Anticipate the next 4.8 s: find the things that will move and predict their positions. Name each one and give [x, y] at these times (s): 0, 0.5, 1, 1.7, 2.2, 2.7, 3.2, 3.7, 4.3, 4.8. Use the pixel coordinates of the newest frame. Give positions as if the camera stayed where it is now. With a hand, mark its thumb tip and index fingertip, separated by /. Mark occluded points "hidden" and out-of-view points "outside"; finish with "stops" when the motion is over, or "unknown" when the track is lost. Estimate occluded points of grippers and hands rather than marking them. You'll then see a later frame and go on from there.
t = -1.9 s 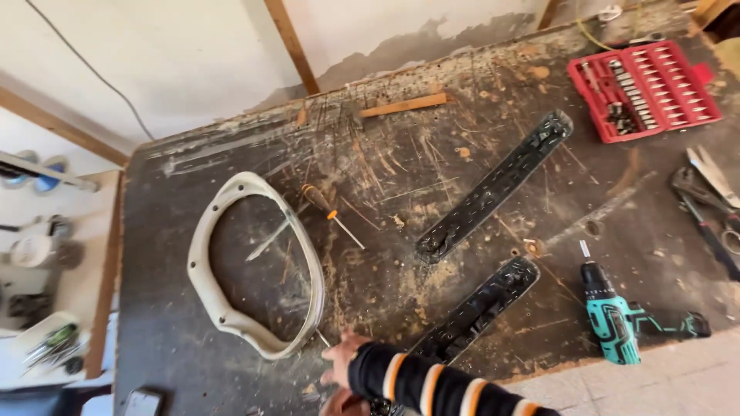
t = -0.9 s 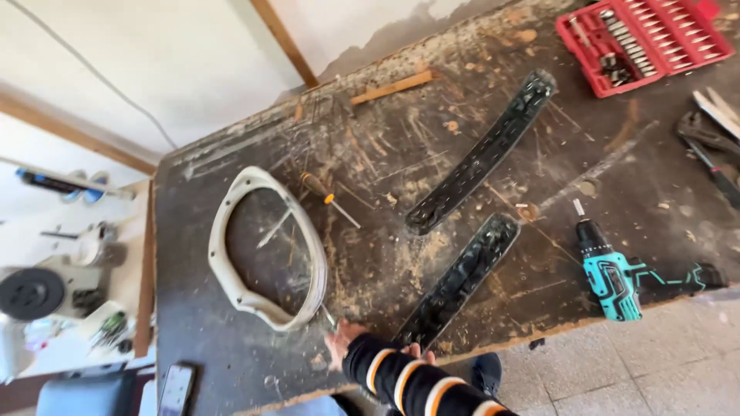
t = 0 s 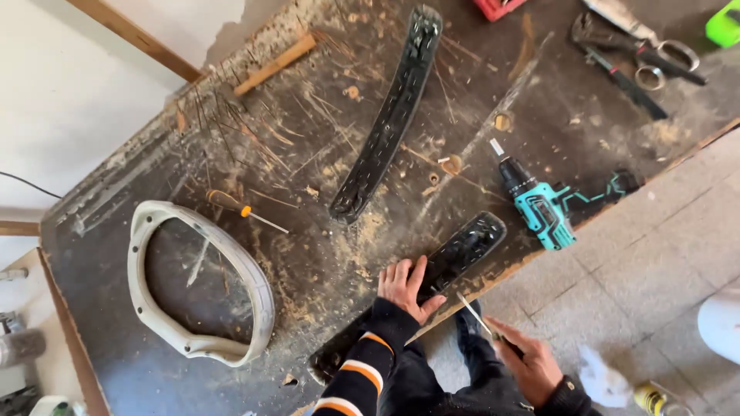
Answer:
dark-handled flat screwdriver: [491, 332] [490, 330] [492, 338] [482, 323] [489, 333] [480, 325] [495, 323] [506, 315] [511, 318] [514, 320]
left hand: [443, 296]/[423, 257] [452, 301]/[437, 262] [455, 299]/[439, 264] [454, 301]/[438, 263] [457, 302]/[439, 264] [456, 299]/[438, 263] [457, 298]/[439, 262] [454, 302]/[443, 258] [478, 289]/[459, 250] [476, 290]/[458, 251]
right hand: [496, 343]/[485, 319] [497, 339]/[484, 319] [494, 346]/[486, 326] [475, 326]/[470, 313] [489, 340]/[478, 317] [476, 331]/[470, 312] [499, 334]/[487, 314] [509, 321]/[497, 299] [514, 322]/[499, 299] [516, 321]/[501, 302]

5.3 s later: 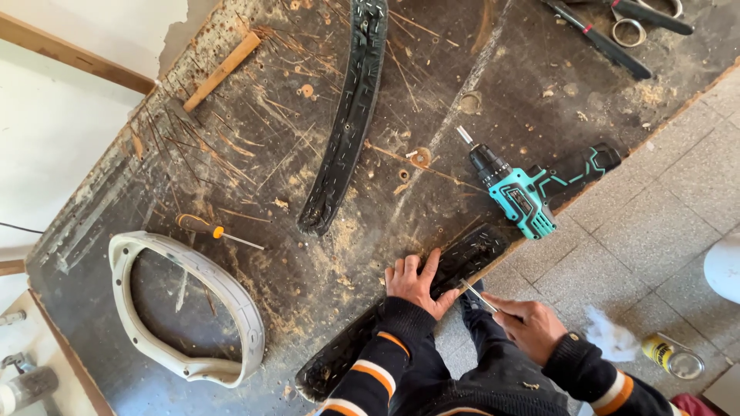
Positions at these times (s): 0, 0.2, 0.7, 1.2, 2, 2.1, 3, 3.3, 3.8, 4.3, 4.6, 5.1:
dark-handled flat screwdriver: [495, 310] [493, 306] [480, 311] [505, 300] [506, 295] [504, 294] [512, 296] [512, 288] [498, 272] [512, 293] [516, 296] [516, 289]
right hand: [497, 313]/[482, 293] [494, 314]/[481, 292] [481, 306]/[466, 291] [507, 308]/[494, 284] [512, 303]/[499, 293] [507, 305]/[491, 283] [514, 301]/[502, 274] [512, 292]/[498, 275] [505, 283]/[493, 265] [516, 302]/[500, 278] [518, 298]/[501, 276] [516, 295]/[503, 280]

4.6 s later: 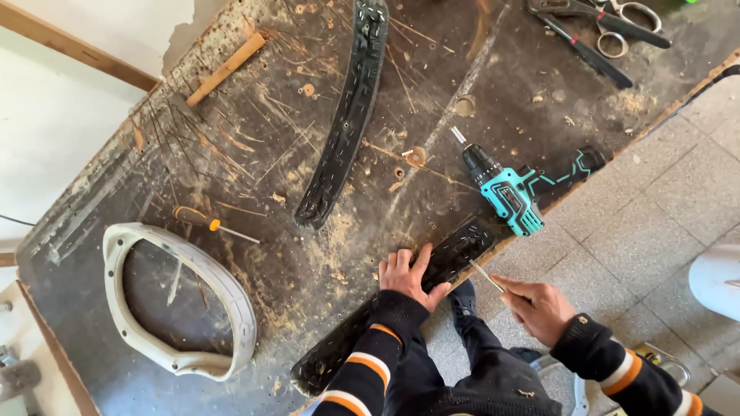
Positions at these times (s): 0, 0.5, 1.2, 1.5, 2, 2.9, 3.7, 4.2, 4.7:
black stapled armrest pad: [394, 300] [393, 300] [395, 301] [395, 303] [395, 300] [388, 304] [364, 311] [349, 287] [347, 288]
dark-handled flat screwdriver: [504, 291] [505, 286] [507, 287] [505, 282] [504, 281] [496, 287] [511, 286] [490, 308] [484, 301]
left hand: [448, 283]/[427, 244] [449, 285]/[429, 244] [448, 284]/[430, 244] [446, 284]/[428, 244] [446, 283]/[426, 244] [437, 288]/[422, 247] [437, 293]/[425, 254] [427, 297]/[423, 259] [425, 295]/[426, 258]
right hand: [506, 293]/[491, 273] [505, 291]/[492, 278] [508, 288]/[493, 274] [511, 291]/[492, 267] [503, 291]/[490, 271] [501, 292]/[483, 275] [508, 285]/[503, 284] [487, 312]/[473, 292] [482, 305]/[472, 297]

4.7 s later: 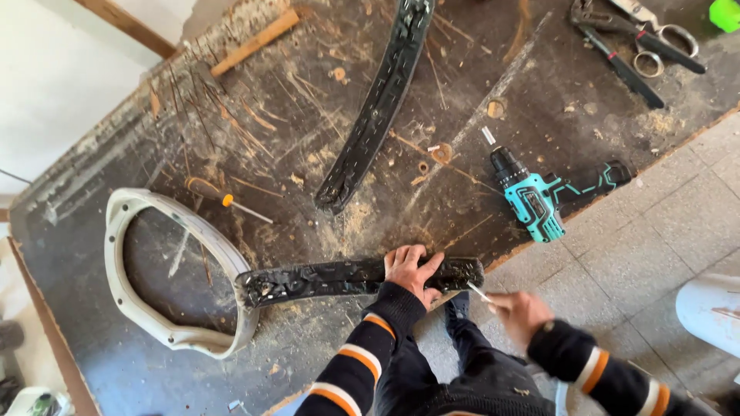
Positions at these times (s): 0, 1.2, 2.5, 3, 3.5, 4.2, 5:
black stapled armrest pad: [358, 277] [359, 276] [363, 274] [362, 271] [365, 257] [350, 257] [345, 262]
dark-handled flat screwdriver: [495, 304] [505, 296] [505, 282] [499, 276] [501, 358] [448, 336] [437, 348]
left hand: [435, 292]/[441, 255] [438, 294]/[441, 257] [435, 297]/[444, 257] [436, 297]/[444, 258] [423, 306]/[448, 276] [409, 315]/[401, 336] [397, 353]/[394, 359]
right hand: [493, 307]/[482, 298] [520, 301]/[504, 307] [511, 285]/[502, 287] [507, 285]/[501, 284] [502, 359]/[494, 363] [441, 337]/[454, 348] [423, 346]/[431, 354]

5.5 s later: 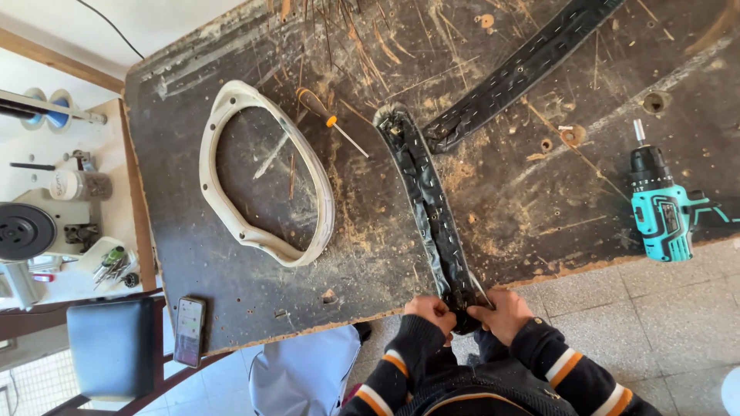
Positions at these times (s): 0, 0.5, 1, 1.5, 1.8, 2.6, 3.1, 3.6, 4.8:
black stapled armrest pad: [430, 215] [439, 212] [436, 221] [439, 225] [439, 224] [430, 218] [422, 221] [406, 217] [399, 221]
dark-handled flat screwdriver: [491, 305] [494, 307] [511, 322] [506, 327] [507, 326] [484, 325] [452, 331] [450, 288] [406, 253]
left hand: [449, 318]/[449, 324] [461, 318]/[457, 321] [459, 311]/[466, 315] [482, 324]/[492, 331] [483, 327]/[487, 334] [459, 333]/[463, 332] [434, 334]/[452, 338] [404, 305]/[399, 311] [388, 295]/[381, 309]
right hand: [470, 308]/[481, 315] [472, 307]/[486, 318] [512, 335]/[497, 313] [507, 334]/[499, 317] [507, 332]/[504, 321] [484, 335]/[481, 326] [451, 335]/[456, 346] [443, 300]/[447, 295] [391, 281]/[412, 254]

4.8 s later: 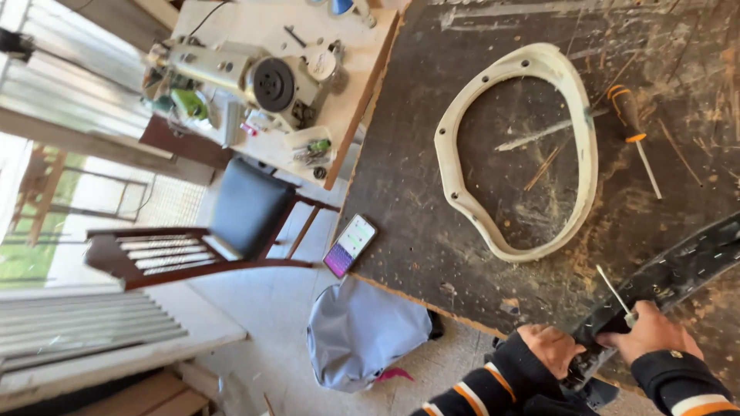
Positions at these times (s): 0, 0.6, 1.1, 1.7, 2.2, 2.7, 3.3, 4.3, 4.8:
black stapled armrest pad: [653, 283] [657, 305] [654, 306] [655, 306] [671, 283] [687, 280] [673, 272] [688, 284] [686, 278]
dark-handled flat screwdriver: [631, 318] [643, 319] [650, 319] [652, 318] [633, 308] [647, 393] [629, 394] [613, 399] [615, 398]
smartphone: [349, 245] [349, 245] [366, 249] [367, 247] [365, 243] [374, 249] stops
left hand: [587, 346]/[565, 353] [419, 266]/[389, 249] [371, 268]/[343, 254] [354, 246]/[353, 253] [383, 272]/[383, 271] [589, 368]/[561, 312] [594, 369]/[569, 316] [590, 374]/[569, 318] [587, 371]/[571, 316]
right hand: [595, 334]/[633, 323] [596, 332]/[640, 331] [603, 329]/[662, 308] [602, 326]/[663, 309] [591, 322]/[634, 308] [637, 400]/[639, 384] [625, 410]/[622, 375] outside/[602, 384] [619, 406]/[613, 374]

